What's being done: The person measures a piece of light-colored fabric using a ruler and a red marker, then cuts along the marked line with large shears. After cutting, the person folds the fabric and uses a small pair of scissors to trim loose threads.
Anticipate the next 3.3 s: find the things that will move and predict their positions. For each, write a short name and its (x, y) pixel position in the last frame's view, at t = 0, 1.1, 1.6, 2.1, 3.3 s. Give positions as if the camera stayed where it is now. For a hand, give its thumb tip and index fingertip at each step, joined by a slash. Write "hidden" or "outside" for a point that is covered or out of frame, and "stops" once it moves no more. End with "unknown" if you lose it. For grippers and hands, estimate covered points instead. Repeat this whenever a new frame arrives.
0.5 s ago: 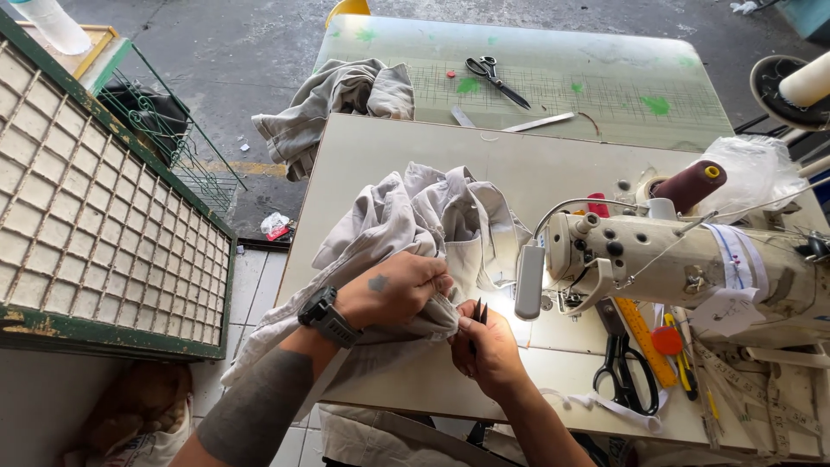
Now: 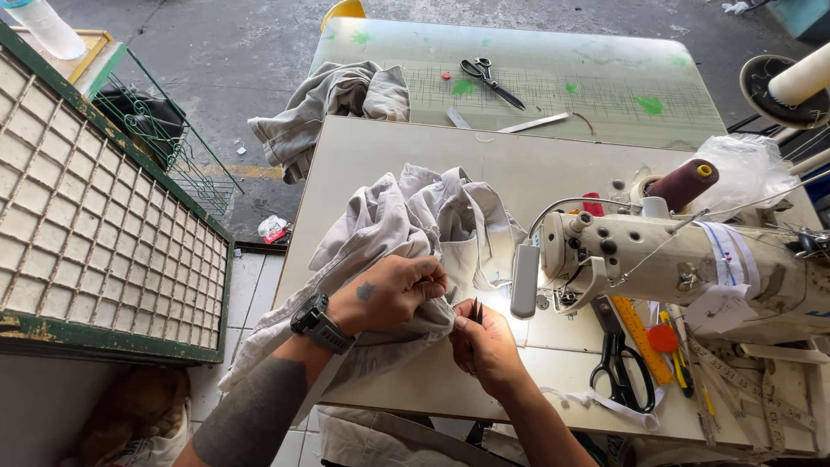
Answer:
small black thread snips: (475, 315) (457, 323) (450, 319) (441, 314) (460, 320)
left hand: (440, 289)/(436, 292) (438, 323)/(427, 317) (439, 318)/(430, 318) (436, 316)/(423, 315) (412, 312)/(402, 315)
right hand: (457, 316)/(459, 324) (453, 334)/(458, 317) (448, 324)/(452, 312) (442, 316)/(442, 304) (438, 321)/(436, 322)

